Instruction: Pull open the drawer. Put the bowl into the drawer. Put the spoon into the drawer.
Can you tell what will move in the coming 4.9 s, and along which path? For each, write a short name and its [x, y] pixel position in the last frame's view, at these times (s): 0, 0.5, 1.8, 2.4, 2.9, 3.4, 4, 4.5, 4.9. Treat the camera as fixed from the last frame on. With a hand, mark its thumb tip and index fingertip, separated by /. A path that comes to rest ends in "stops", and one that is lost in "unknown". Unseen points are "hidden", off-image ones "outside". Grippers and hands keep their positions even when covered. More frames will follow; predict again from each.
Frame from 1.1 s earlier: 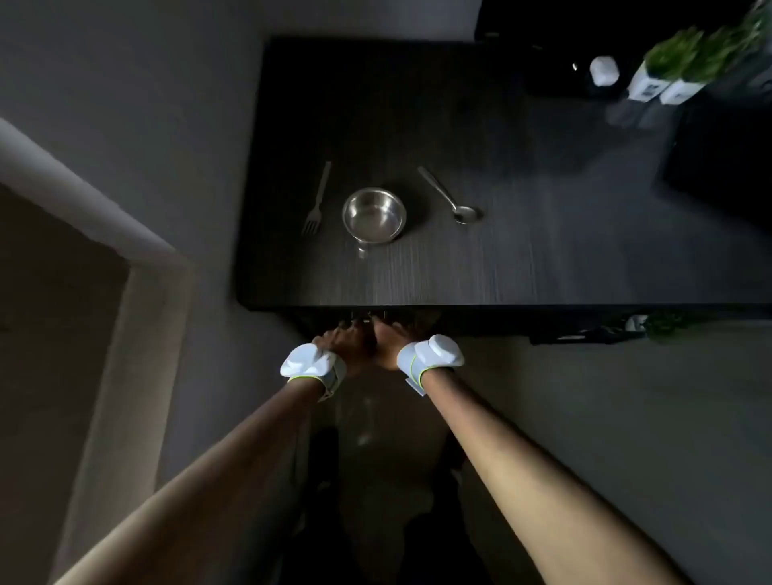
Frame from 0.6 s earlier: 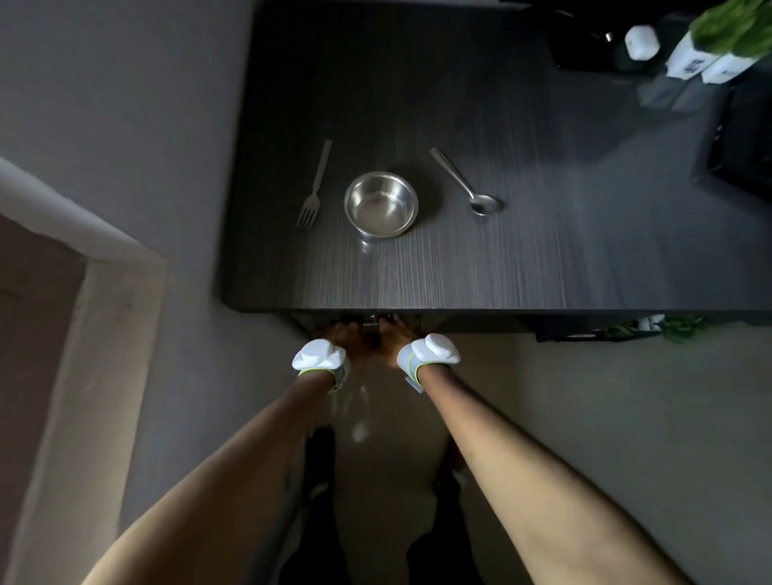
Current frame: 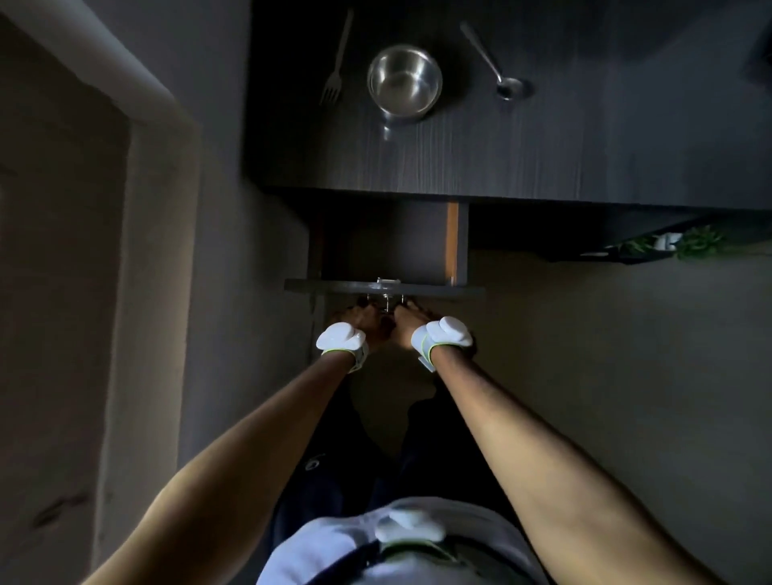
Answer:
dark wooden drawer with metal handle: [386, 251] [384, 269] [387, 276] stops
small steel bowl: [404, 82] [404, 82] [397, 71] [395, 230] [384, 207] stops
steel spoon: [496, 68] [496, 68] [496, 68] [496, 68] [496, 68] [496, 68] [491, 64] [431, 175] [389, 252]
left hand: [390, 321]/[381, 318] [394, 355]/[378, 349] [394, 96]/[357, 75] [375, 251]/[356, 230] [368, 211]/[368, 209] [384, 216]/[379, 215] [445, 77]/[440, 84] [393, 179]/[388, 184] [371, 230]/[369, 231]
right hand: [389, 328]/[394, 317] [395, 369]/[397, 351] [411, 103]/[427, 85] [402, 251]/[417, 226] [399, 221]/[412, 204] [406, 192]/[409, 204] [509, 79]/[506, 68] [407, 222]/[396, 214] [399, 251]/[396, 249]

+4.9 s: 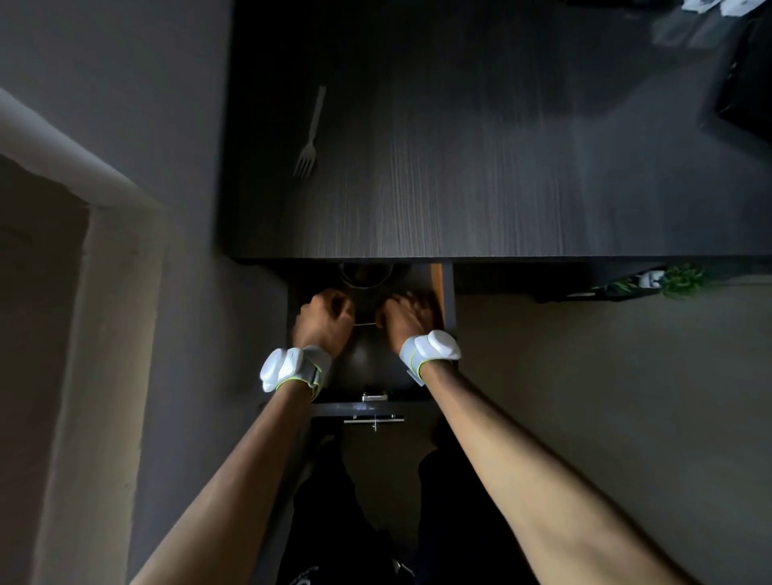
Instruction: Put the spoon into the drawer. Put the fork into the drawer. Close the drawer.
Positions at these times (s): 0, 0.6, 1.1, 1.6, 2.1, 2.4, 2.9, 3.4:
dark wooden drawer with metal handle: [369, 347] [369, 347] [369, 347] [369, 347] [369, 347] [369, 347] [375, 329] [374, 285]
steel fork: [311, 135] [311, 135] [317, 156] hidden hidden hidden [382, 349] hidden
left hand: [351, 303]/[349, 302] [310, 187]/[302, 182] [294, 162]/[296, 170] [335, 257]/[325, 252] [354, 344]/[344, 344] [356, 363]/[340, 371] [374, 391]/[355, 379] [295, 283]/[323, 282]
right hand: [383, 319]/[380, 316] [332, 169]/[312, 152] [325, 144]/[319, 131] [360, 278]/[347, 259] [372, 349]/[372, 353] [384, 375]/[371, 361] [369, 404]/[374, 401] [434, 291]/[434, 280]

